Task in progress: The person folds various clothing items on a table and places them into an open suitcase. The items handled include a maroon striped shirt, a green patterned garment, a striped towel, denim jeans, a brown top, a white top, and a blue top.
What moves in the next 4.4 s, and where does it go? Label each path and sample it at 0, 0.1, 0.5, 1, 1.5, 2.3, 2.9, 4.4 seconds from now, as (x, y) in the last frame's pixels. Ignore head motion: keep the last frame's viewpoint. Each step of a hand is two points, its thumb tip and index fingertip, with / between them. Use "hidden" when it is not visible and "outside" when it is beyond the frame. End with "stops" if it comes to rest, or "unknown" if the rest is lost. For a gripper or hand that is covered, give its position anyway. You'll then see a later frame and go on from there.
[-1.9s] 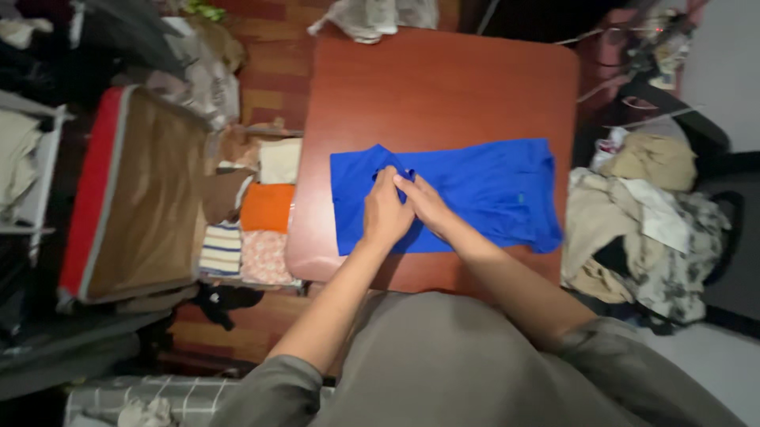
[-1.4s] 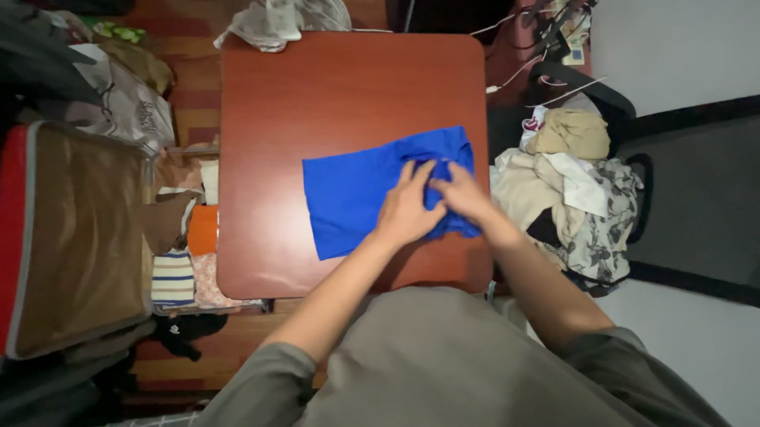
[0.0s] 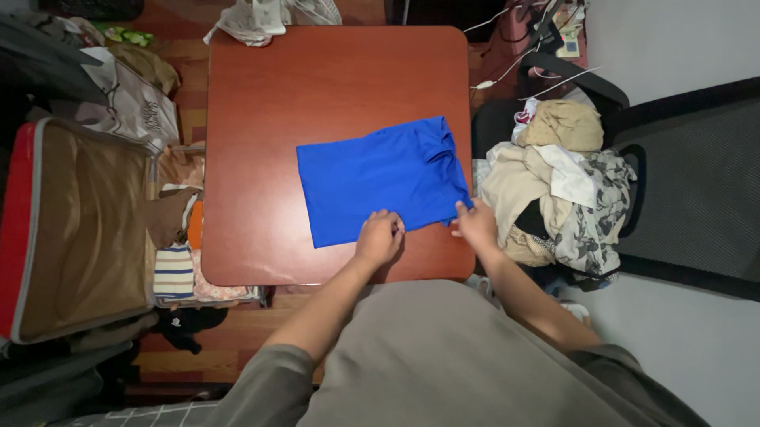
blue top: (382, 181) (384, 182) (383, 181) (381, 185) (381, 186) (372, 183) (398, 174) (373, 183)
left hand: (400, 230)/(399, 228) (401, 229)/(399, 230) (399, 230)/(399, 231) (397, 234)/(397, 232) (392, 229)/(391, 228) (304, 188)/(301, 187) (443, 191)/(431, 170) (326, 193)/(316, 193)
right hand: (457, 202)/(458, 205) (461, 202)/(457, 200) (458, 210)/(463, 203) (433, 189)/(425, 169) (432, 171)/(443, 136) (402, 217)/(417, 159) (444, 167)/(429, 172) (406, 187)/(418, 184)

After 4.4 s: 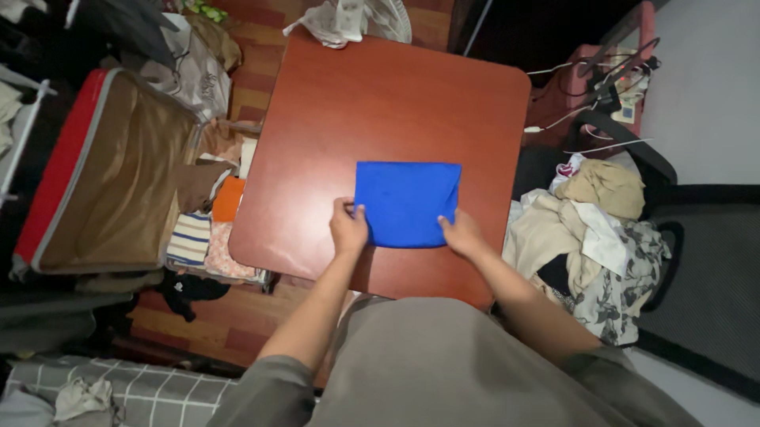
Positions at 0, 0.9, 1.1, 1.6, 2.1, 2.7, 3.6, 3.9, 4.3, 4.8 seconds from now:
blue top: (406, 203) (442, 168) (455, 140) (473, 103) (470, 96) stops
gray and black floral garment: (627, 279) (627, 279) (627, 279) (627, 279) (627, 279) (654, 259) (708, 267) (626, 259) (501, 210) (467, 187)
left hand: (363, 205)/(353, 202) (377, 196)/(378, 196) (381, 199)/(383, 197) (382, 203)/(384, 198) (415, 210)/(420, 203) (504, 258)/(509, 252) (503, 256)/(501, 252) (548, 227)/(551, 251) (515, 197)/(527, 196) (461, 176)/(464, 163)
right hand: (440, 216)/(451, 215) (435, 203)/(433, 173) (444, 172)/(445, 142) (454, 136)/(460, 106) (467, 234)/(480, 206) (618, 284)/(645, 271) outside (724, 269)/(693, 256) (538, 261)/(552, 242) (491, 218)/(495, 214)

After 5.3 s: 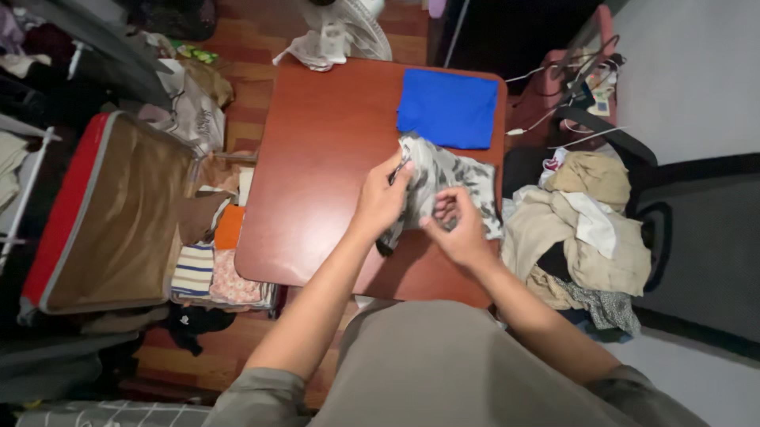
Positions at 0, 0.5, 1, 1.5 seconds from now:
gray and black floral garment: (442, 186) (416, 190) (448, 213) (424, 186)
left hand: (409, 166)/(410, 150) (395, 160)/(358, 129) (444, 197)/(443, 189) (329, 121)/(338, 132)
right hand: (421, 221)/(436, 198) (454, 186)/(447, 179) (461, 167)/(457, 170) (513, 184)/(509, 172)

